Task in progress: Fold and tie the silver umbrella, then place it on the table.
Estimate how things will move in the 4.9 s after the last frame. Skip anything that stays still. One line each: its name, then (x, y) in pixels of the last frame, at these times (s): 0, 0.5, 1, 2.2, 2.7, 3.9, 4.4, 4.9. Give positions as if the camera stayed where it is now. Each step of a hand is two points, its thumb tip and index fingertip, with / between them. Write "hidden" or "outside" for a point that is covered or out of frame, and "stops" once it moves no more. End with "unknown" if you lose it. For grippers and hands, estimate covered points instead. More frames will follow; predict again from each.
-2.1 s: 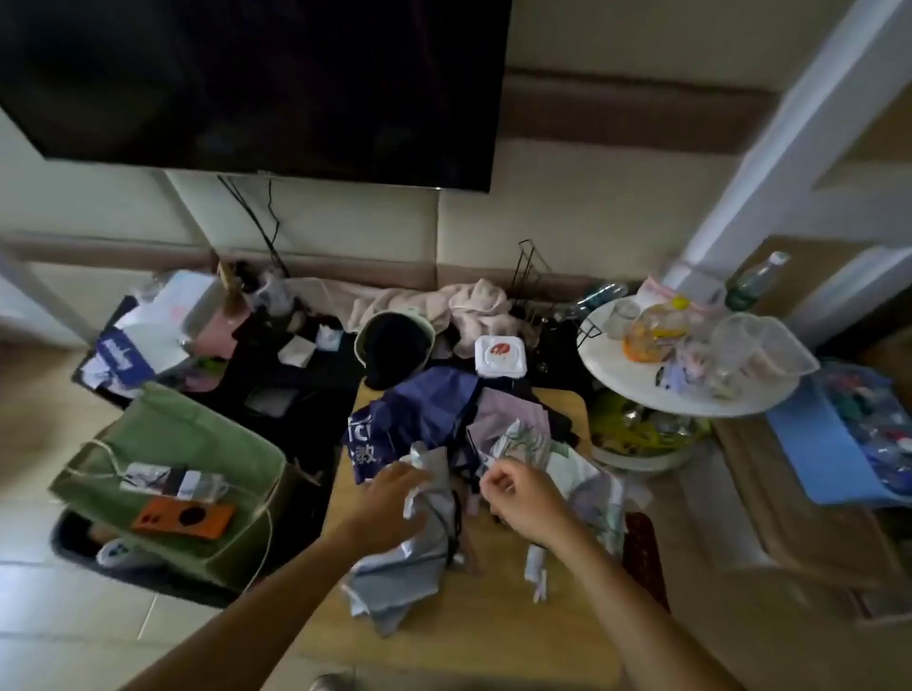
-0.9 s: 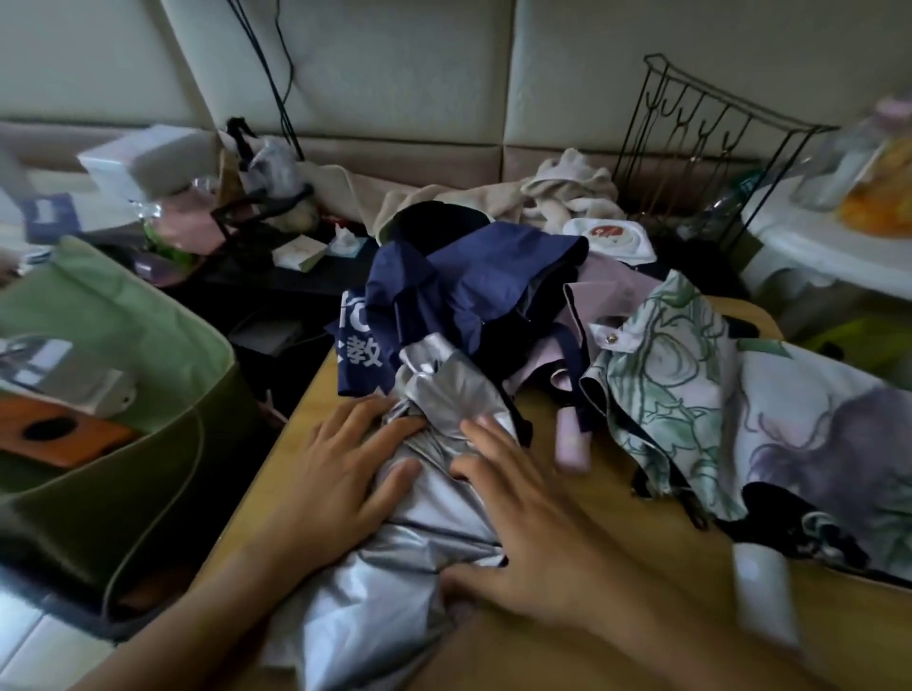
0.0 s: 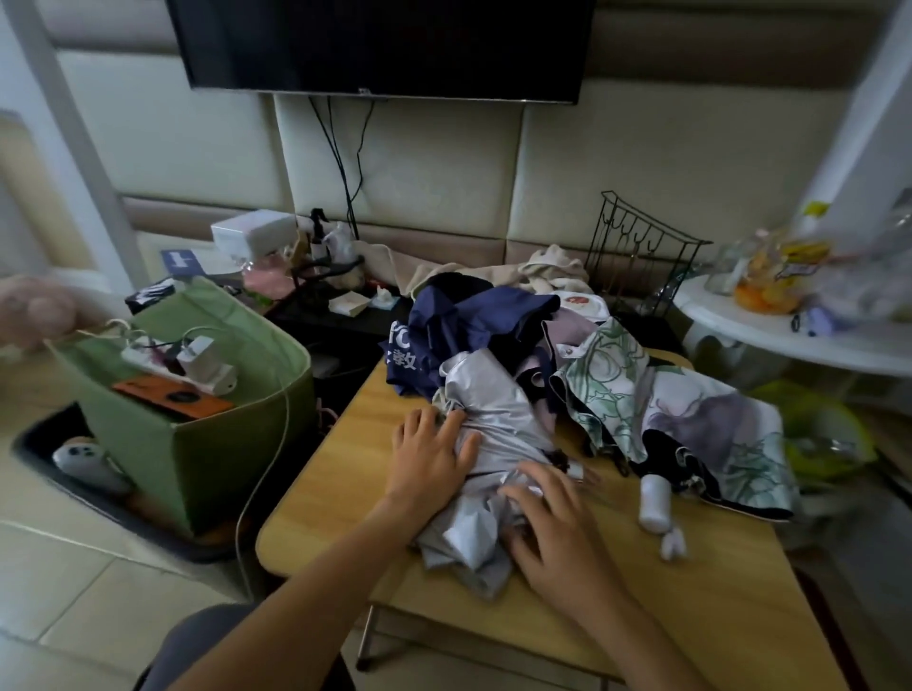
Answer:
silver folding umbrella: (482, 463) (476, 433) (472, 443) (475, 428) (470, 435) (477, 431) (477, 434) (476, 445)
left hand: (475, 435)/(460, 420) (470, 429)/(457, 380) (430, 481)/(446, 465) (424, 393)/(432, 420) (427, 405)/(440, 434) (470, 451)/(466, 461) (444, 435)/(457, 449) (445, 522)/(446, 523)
right hand: (506, 525)/(503, 494) (496, 476)/(498, 446) (476, 532)/(471, 469) (517, 454)/(529, 455) (503, 449)/(508, 447) (505, 470)/(497, 460) (514, 479)/(511, 497) (535, 525)/(528, 539)

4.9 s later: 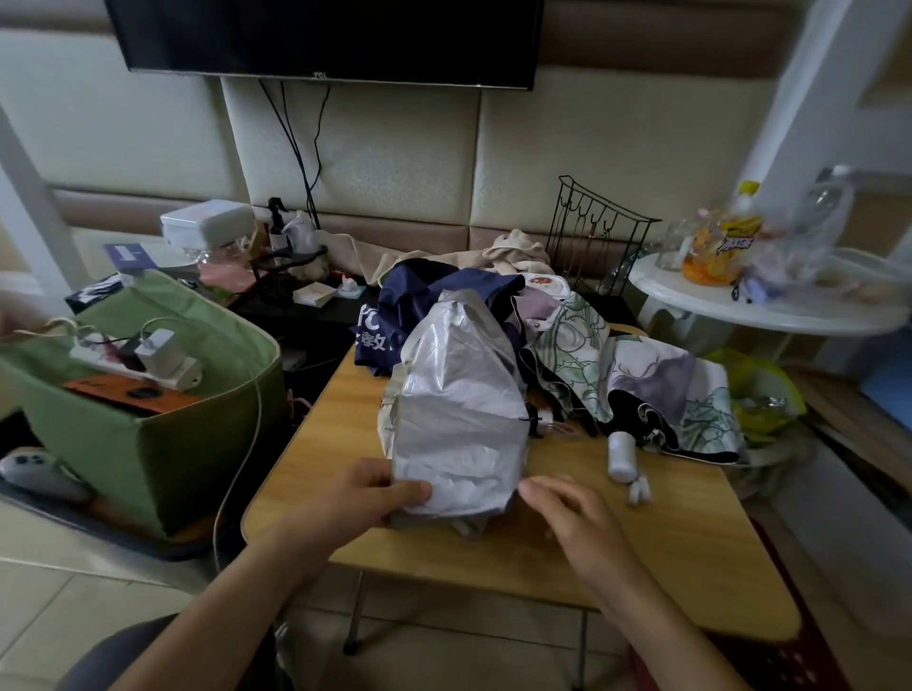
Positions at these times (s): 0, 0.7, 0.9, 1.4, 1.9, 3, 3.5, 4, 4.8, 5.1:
left hand: (431, 487)/(431, 490) (404, 467)/(416, 477) (413, 464)/(425, 470) (393, 458)/(405, 466) (395, 450)/(381, 436) (462, 448)/(452, 426) (467, 446)/(462, 450) (469, 443)/(468, 440) (441, 430)/(449, 435) (433, 405)/(443, 414)
right hand: (516, 483)/(510, 496) (501, 514)/(507, 516) (496, 506)/(506, 509) (507, 495)/(517, 516) (506, 500)/(519, 495) (486, 429)/(480, 427) (492, 424)/(491, 425) (484, 458)/(473, 436) (485, 399)/(503, 345) (522, 392)/(526, 399)

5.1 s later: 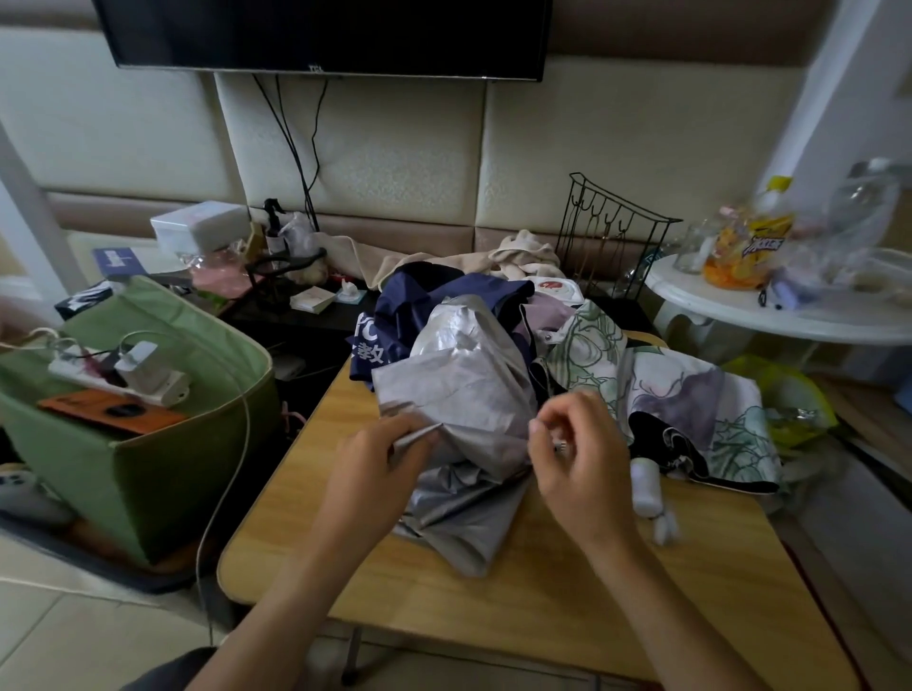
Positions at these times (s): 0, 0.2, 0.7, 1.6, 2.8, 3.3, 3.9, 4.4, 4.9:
silver folding umbrella: (462, 430) (460, 431) (462, 434) (460, 447) (461, 472) (462, 462) (462, 432) (460, 412) (455, 423)
left hand: (432, 434)/(444, 444) (426, 430)/(415, 429) (446, 474)/(450, 440) (411, 540)/(386, 508) (395, 594)/(378, 597) (480, 629)/(495, 564) (464, 542)/(479, 505) (472, 525)/(472, 483) (434, 505)/(460, 474)
right hand: (533, 419)/(537, 427) (514, 442)/(530, 487) (508, 431)/(507, 457) (520, 528)/(535, 574) (517, 577)/(542, 570) (555, 540)/(553, 534) (550, 438)/(523, 411) (528, 421)/(518, 392) (523, 475)/(527, 474)

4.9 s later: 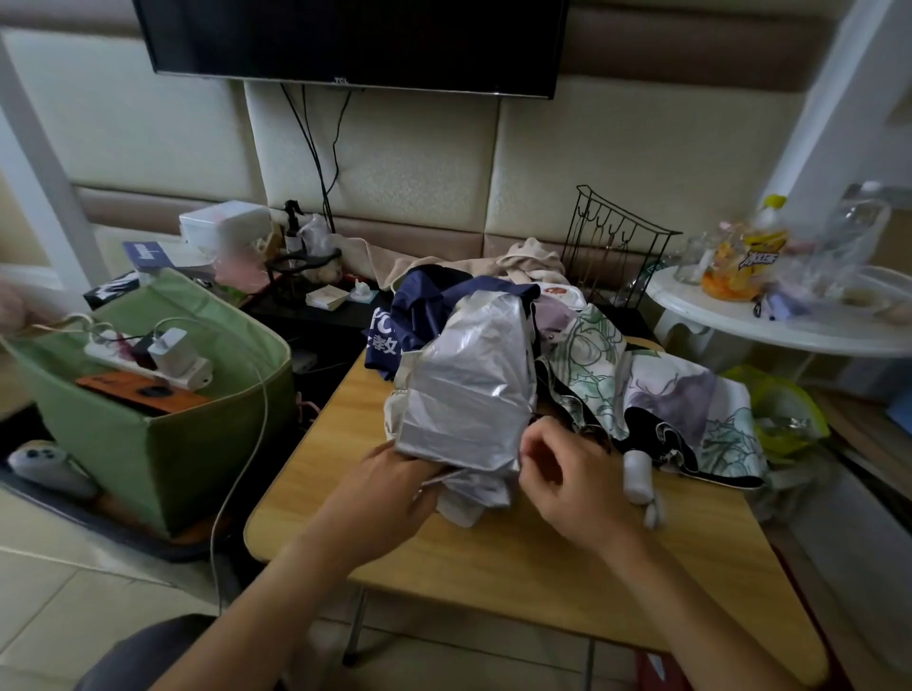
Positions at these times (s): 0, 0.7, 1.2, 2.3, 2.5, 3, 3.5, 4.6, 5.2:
left hand: (442, 481)/(467, 455) (434, 481)/(460, 457) (405, 469)/(428, 462) (405, 452)/(407, 444) (411, 447)/(407, 429) (438, 393)/(425, 413) (472, 421)/(476, 416) (458, 378)/(483, 432) (465, 395)/(471, 449)
right hand: (525, 457)/(529, 455) (485, 505)/(506, 478) (506, 482)/(514, 480) (502, 469)/(516, 429) (510, 453)/(511, 450) (481, 441)/(501, 393) (492, 384)/(511, 391) (487, 458)/(484, 430) (470, 481)/(477, 454)

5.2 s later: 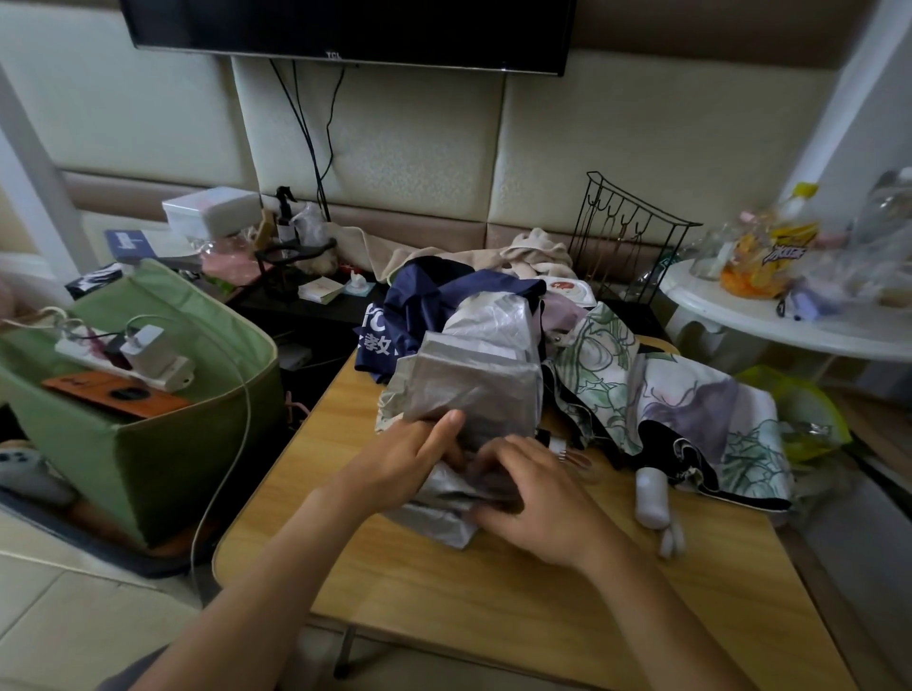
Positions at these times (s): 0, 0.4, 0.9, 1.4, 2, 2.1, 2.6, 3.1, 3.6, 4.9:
left hand: (460, 410)/(468, 466) (456, 427)/(438, 460) (437, 407)/(434, 442) (435, 473)/(441, 461) (420, 431)/(373, 421) (420, 431)/(375, 430) (400, 425)/(380, 401) (423, 487)/(413, 468) (414, 473)/(433, 485) (433, 481)/(438, 479)
right hand: (465, 505)/(473, 473) (476, 505)/(466, 455) (458, 500)/(452, 466) (463, 471)/(457, 449) (463, 492)/(450, 482) (451, 490)/(451, 466) (456, 491)/(448, 484) (471, 476)/(469, 464) (438, 533)/(440, 517) (477, 498)/(484, 496)

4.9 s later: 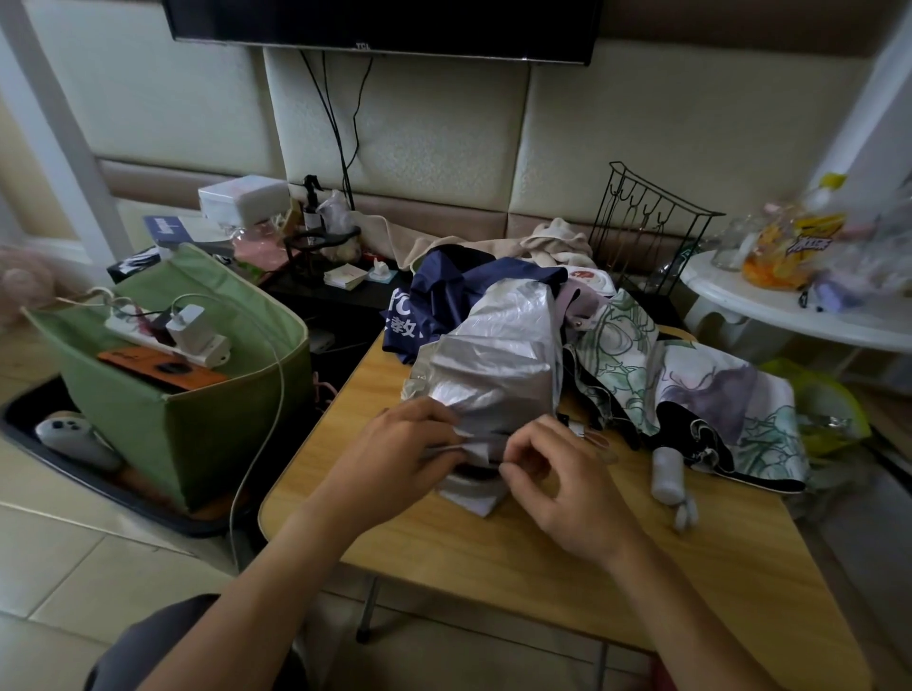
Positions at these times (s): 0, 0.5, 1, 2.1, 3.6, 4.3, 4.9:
left hand: (461, 450)/(465, 449) (457, 415)/(454, 437) (472, 482)/(477, 419) (426, 428)/(439, 435) (453, 465)/(462, 456) (451, 468)/(456, 430) (470, 431)/(459, 423)
right hand: (503, 465)/(510, 463) (479, 451)/(491, 446) (504, 428)/(509, 432) (465, 513)/(476, 506) (488, 437)/(500, 416) (499, 445)/(499, 439) (499, 420)/(507, 422)

